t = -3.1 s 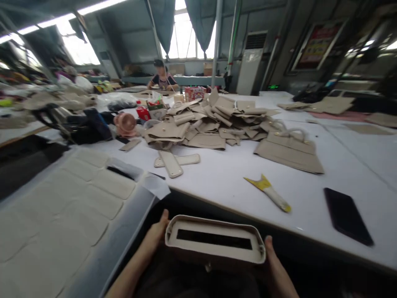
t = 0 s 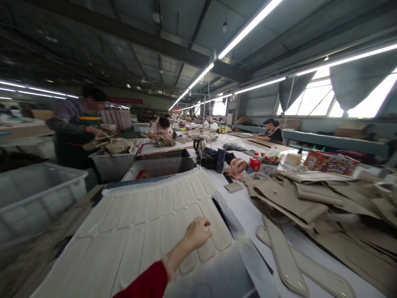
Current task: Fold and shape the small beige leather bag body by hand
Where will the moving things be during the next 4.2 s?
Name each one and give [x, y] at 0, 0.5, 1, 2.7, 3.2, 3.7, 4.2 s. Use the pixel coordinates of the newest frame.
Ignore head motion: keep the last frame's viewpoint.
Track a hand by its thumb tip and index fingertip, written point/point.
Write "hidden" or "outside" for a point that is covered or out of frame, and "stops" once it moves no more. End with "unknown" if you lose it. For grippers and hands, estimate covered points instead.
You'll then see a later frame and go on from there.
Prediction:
cream base panel with attached beige lining: [215, 223] [215, 223] [215, 222] hidden [276, 294] hidden hidden
left hand: [210, 233]/[210, 227] [206, 199]/[205, 196] [209, 202]/[210, 196] [197, 247]/[203, 236] [224, 234]/[231, 221] unknown

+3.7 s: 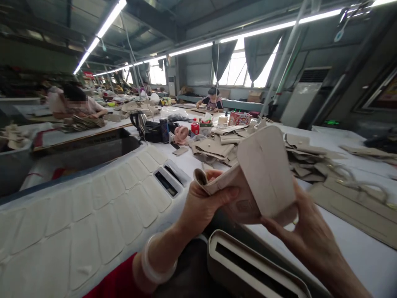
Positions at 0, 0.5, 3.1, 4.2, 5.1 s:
beige leather bag body: [254, 272] [254, 272] [227, 268] [235, 270] [236, 270]
cream base panel with attached beige lining: [265, 175] [290, 207] [232, 260] [237, 263] [240, 265]
left hand: [238, 193]/[227, 180] [272, 239]/[256, 220] [208, 233]/[219, 234] stops

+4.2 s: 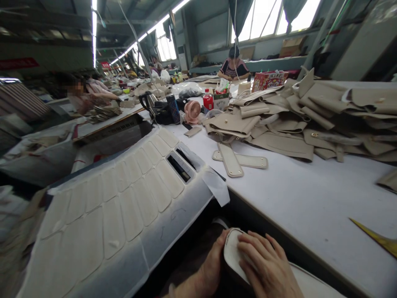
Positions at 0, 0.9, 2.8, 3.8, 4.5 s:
beige leather bag body: [261, 280] [262, 280] [254, 275] [266, 285] outside
cream base panel with attached beige lining: [264, 269] [269, 273] [260, 266] [273, 276] outside
left hand: [223, 234]/[237, 233] [223, 232]/[238, 230] [230, 236]/[222, 252] [234, 241]/[241, 236] [239, 240]/[243, 229]
right hand: [246, 258]/[235, 241] [246, 260]/[232, 241] [247, 260]/[233, 244] [249, 260]/[236, 239] [251, 268]/[236, 244]

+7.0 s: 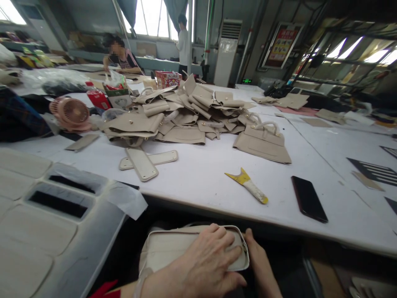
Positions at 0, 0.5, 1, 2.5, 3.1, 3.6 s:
left hand: [249, 286]/[239, 258] [241, 294]/[231, 260] [232, 231]/[243, 229] [230, 228]/[240, 234] [187, 234]/[198, 212] [183, 239]/[188, 222]

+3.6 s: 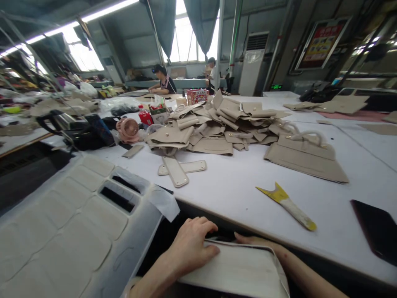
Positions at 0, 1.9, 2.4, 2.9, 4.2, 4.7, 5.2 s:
beige leather bag body: [233, 272] [235, 259] [231, 266] [235, 280] [210, 256] [217, 254] [217, 250]
cream base panel with attached beige lining: [230, 268] [234, 257] [230, 264] [233, 271] [205, 265] [215, 268] [214, 264]
left hand: [216, 250]/[220, 234] [252, 256]/[262, 247] [258, 279]/[256, 252] [241, 253]/[242, 251] [172, 253]/[173, 240] [202, 242]/[203, 239] [202, 248]/[204, 243]

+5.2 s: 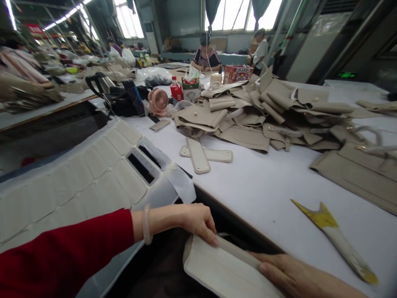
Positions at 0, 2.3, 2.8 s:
beige leather bag body: [233, 258] outside outside
cream base panel with attached beige lining: [226, 272] [246, 294] [245, 290]
left hand: [217, 249]/[217, 242] outside outside

